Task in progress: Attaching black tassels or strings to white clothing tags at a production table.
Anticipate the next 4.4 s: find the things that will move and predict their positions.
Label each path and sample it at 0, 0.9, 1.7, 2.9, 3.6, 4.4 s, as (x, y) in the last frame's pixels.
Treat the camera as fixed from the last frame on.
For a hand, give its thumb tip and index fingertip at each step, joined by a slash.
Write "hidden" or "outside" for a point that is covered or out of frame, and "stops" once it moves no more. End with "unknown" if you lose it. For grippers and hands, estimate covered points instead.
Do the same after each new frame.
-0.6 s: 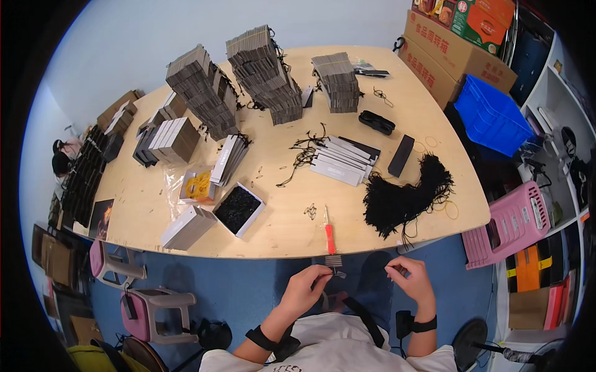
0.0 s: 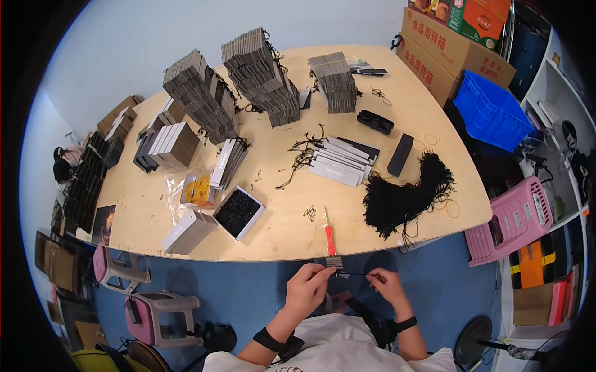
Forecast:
black string: (354, 274) (347, 276) (346, 276) (350, 276) (344, 281) (343, 286)
left hand: (324, 278)/(333, 269) (332, 282)/(333, 276) (325, 284)/(331, 283) (334, 280)/(333, 278) (332, 286)/(332, 281) (335, 290)/(337, 285)
right hand: (368, 277)/(368, 278) (359, 280)/(359, 279) (358, 279)/(358, 279) (360, 282)/(361, 280) (352, 287)/(352, 283) (349, 289)/(351, 286)

